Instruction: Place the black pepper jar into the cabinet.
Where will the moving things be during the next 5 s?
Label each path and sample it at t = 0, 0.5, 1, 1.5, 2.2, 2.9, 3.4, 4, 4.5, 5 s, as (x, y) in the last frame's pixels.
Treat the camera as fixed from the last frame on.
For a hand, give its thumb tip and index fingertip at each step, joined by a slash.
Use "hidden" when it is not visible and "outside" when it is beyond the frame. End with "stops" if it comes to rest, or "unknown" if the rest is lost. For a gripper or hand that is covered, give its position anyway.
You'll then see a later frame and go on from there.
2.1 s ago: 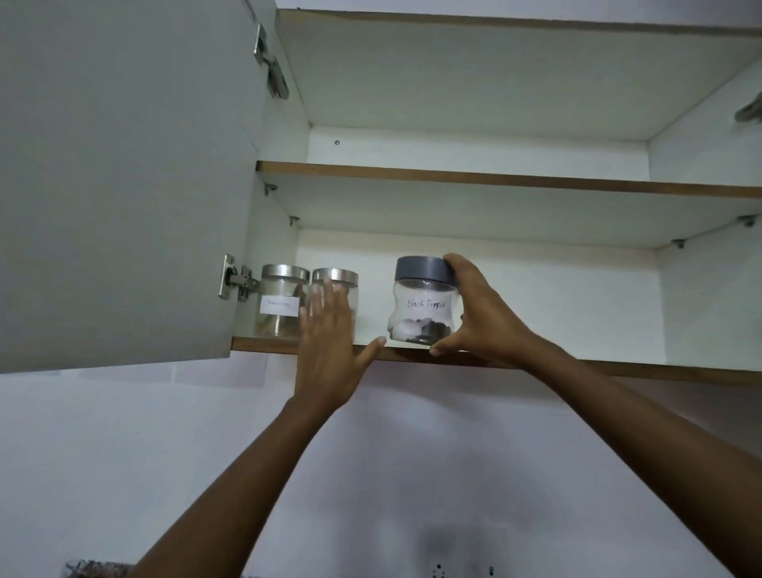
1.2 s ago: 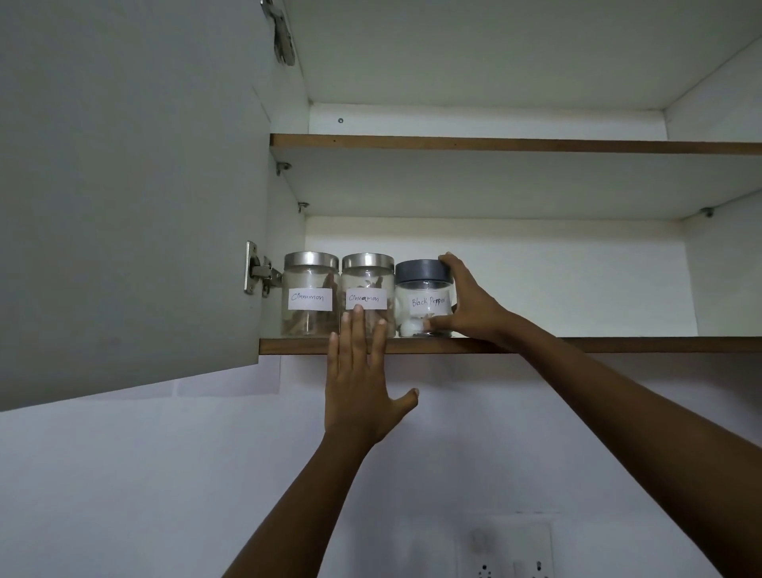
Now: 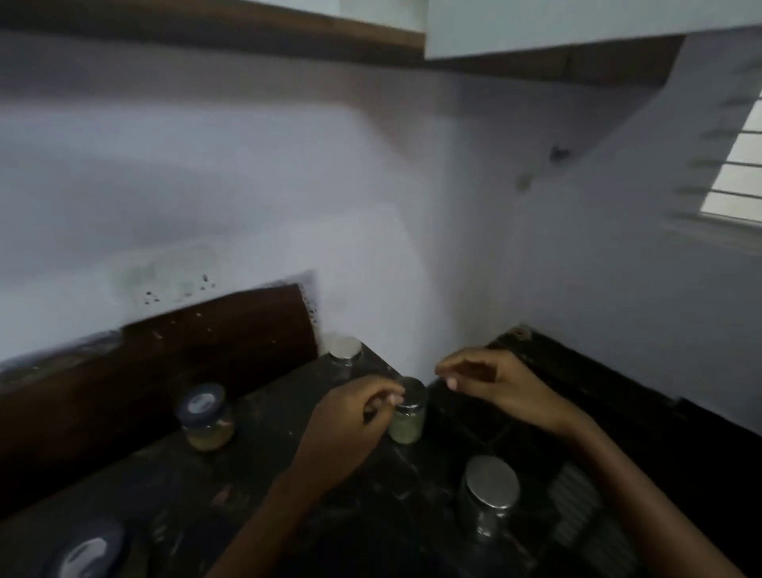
black pepper jar with silver lid: (489, 497) (502, 495) (475, 475) (382, 514) (316, 553) (306, 548) (299, 534) (299, 529) (295, 518) (289, 506)
left hand: (393, 398)/(407, 391) (483, 514)/(492, 481) (445, 515)/(460, 437) outside/(348, 451) outside/(284, 493) outside/(277, 487) outside/(263, 476) outside/(264, 472) outside/(260, 455) outside/(257, 441)
right hand: (448, 384)/(437, 372) (497, 536)/(499, 453) (470, 476)/(470, 422) (381, 466)/(372, 457) outside/(322, 467) outside/(312, 466) outside/(314, 453) outside/(310, 454) outside/(303, 439) (325, 570)/(300, 424)

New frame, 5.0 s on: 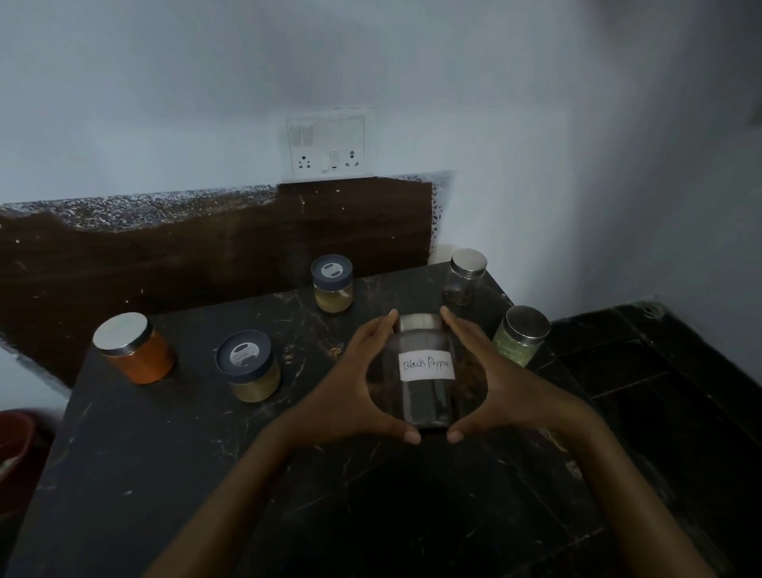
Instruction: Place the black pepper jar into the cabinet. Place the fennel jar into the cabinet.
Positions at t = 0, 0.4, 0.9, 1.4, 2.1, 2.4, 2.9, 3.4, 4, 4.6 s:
black pepper jar with silver lid: (425, 371) (402, 271) outside outside outside outside outside outside hidden hidden
left hand: (422, 438)/(401, 307) (396, 337)/(373, 193) (331, 35)/outside unknown
right hand: (443, 433)/(444, 306) (413, 337)/(416, 191) (356, 44)/outside unknown

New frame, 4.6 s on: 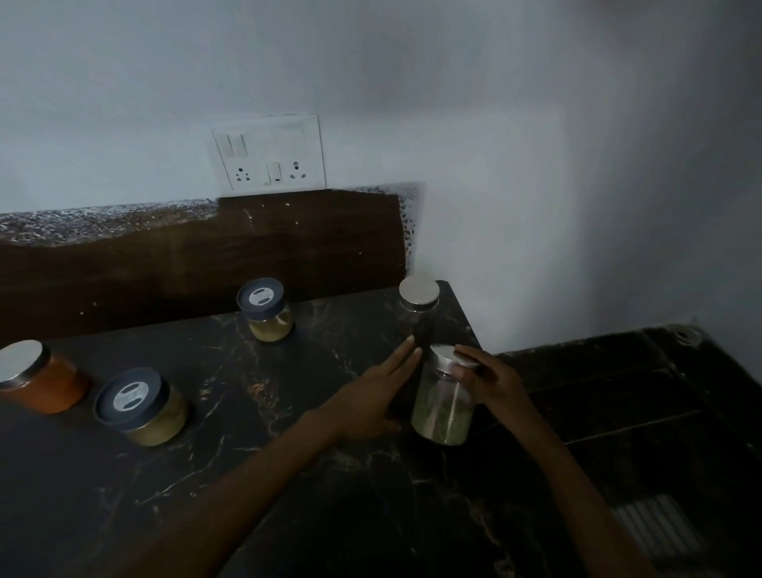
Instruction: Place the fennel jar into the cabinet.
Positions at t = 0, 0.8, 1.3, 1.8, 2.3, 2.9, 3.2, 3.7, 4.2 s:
fennel jar with silver lid: (445, 396) (285, 465) (253, 461) (241, 462) (228, 458) (216, 459) (211, 450) (199, 447) (177, 403)
left hand: (402, 424)/(422, 342) (289, 526)/(291, 391) (259, 525)/(253, 382) (237, 534)/(241, 384) (234, 529)/(223, 379) (230, 536)/(219, 377) (227, 521)/(212, 372) (216, 523)/(211, 355) (206, 477)/(194, 314)
right hand: (449, 368)/(452, 347) (307, 424)/(326, 372) (269, 518)/(286, 385) (253, 537)/(273, 383) (243, 538)/(262, 376) (233, 535)/(253, 375) (238, 533)/(257, 359) (219, 526)/(230, 361) (226, 480)/(215, 315)

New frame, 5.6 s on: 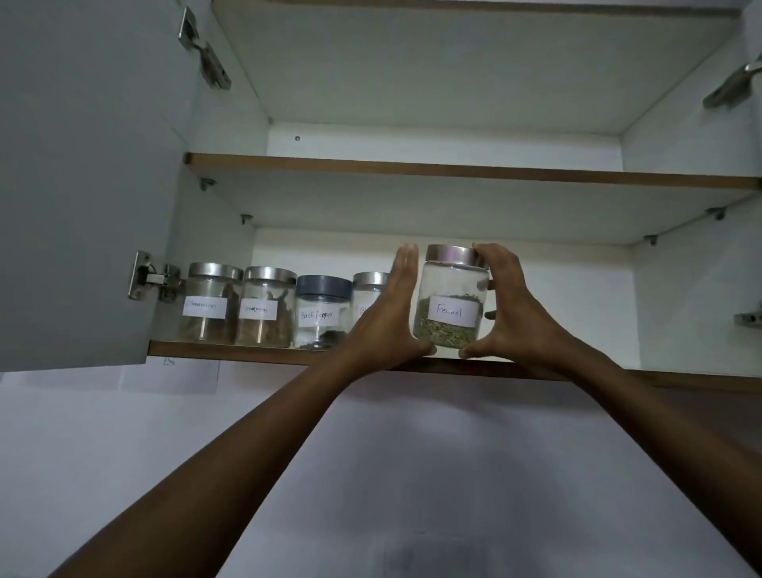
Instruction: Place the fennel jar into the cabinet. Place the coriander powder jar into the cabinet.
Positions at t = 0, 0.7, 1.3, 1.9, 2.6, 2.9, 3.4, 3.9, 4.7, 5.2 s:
fennel jar with silver lid: (451, 298) (434, 315) (429, 311) stops
left hand: (439, 344)/(414, 241) (409, 382)/(385, 304) (369, 435)/(380, 401) outside outside outside outside outside outside outside
right hand: (456, 353)/(469, 248) (430, 344)/(443, 275) (415, 425)/(441, 359) outside outside outside outside outside outside outside

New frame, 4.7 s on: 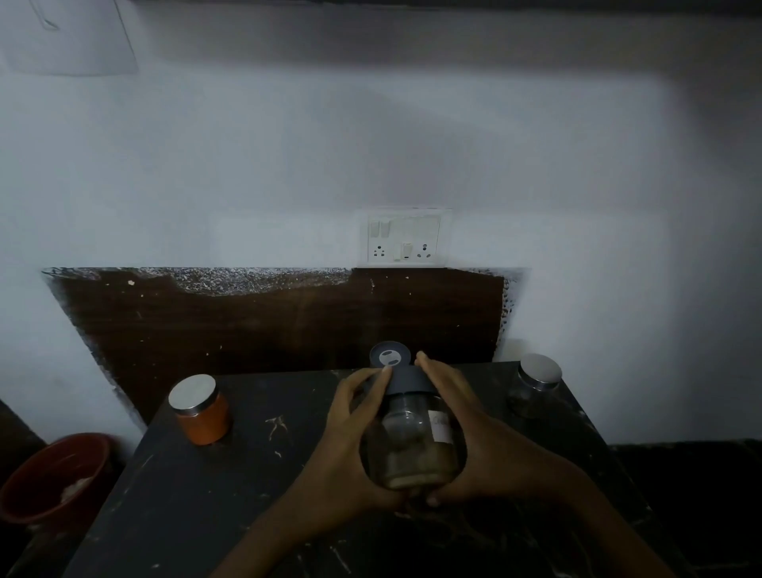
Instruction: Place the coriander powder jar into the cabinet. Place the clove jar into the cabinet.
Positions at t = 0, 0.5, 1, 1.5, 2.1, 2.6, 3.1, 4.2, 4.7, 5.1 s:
coriander powder jar with grey lid: (412, 428) (419, 424) (422, 413) (438, 276) outside outside outside hidden hidden hidden
cloves jar with silver lid: (533, 384) (533, 384) (533, 384) (533, 384) (533, 384) (533, 384) (533, 384) (533, 384) (537, 379) (551, 401)
left hand: (424, 488)/(391, 359) (430, 488)/(396, 348) (416, 481)/(390, 344) (425, 353)/(410, 197) outside outside outside (533, 364)/(538, 341) (529, 407)/(537, 366) (553, 429)/(544, 351)
right hand: (421, 497)/(423, 349) (430, 496)/(429, 343) (443, 487)/(445, 336) (454, 356)/(464, 202) outside outside outside (567, 366)/(569, 329) (524, 391)/(546, 368) (552, 388)/(552, 371)

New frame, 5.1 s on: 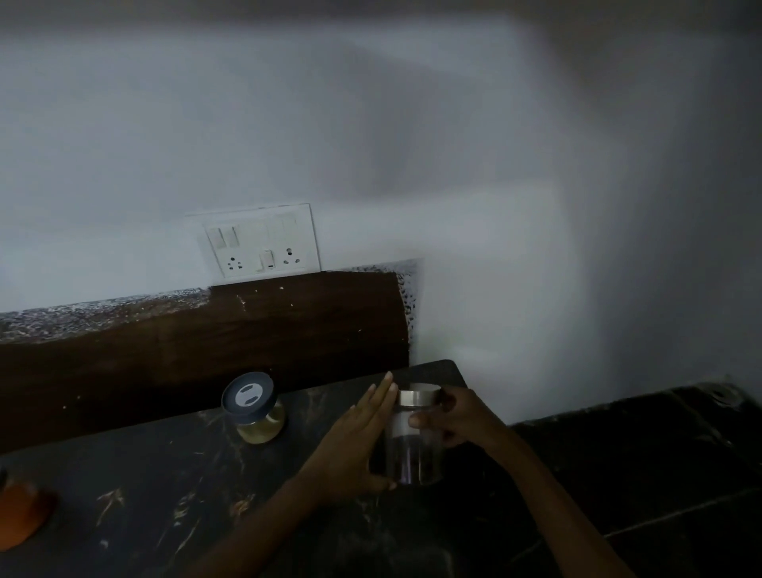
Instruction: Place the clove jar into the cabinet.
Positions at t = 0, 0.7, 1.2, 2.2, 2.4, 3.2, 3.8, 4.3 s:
cloves jar with silver lid: (416, 434) outside outside outside outside outside outside (203, 473)
left hand: (407, 477)/(394, 379) outside/(237, 523) outside/(180, 544) outside/(171, 511) outside/(165, 509) outside/(150, 514) outside/(166, 511) outside/(133, 388)
right hand: (409, 421)/(414, 396) outside/(308, 514) outside/(251, 527) outside/(245, 503) outside/(240, 506) outside/(238, 490) outside/(238, 482) outside/(207, 373)

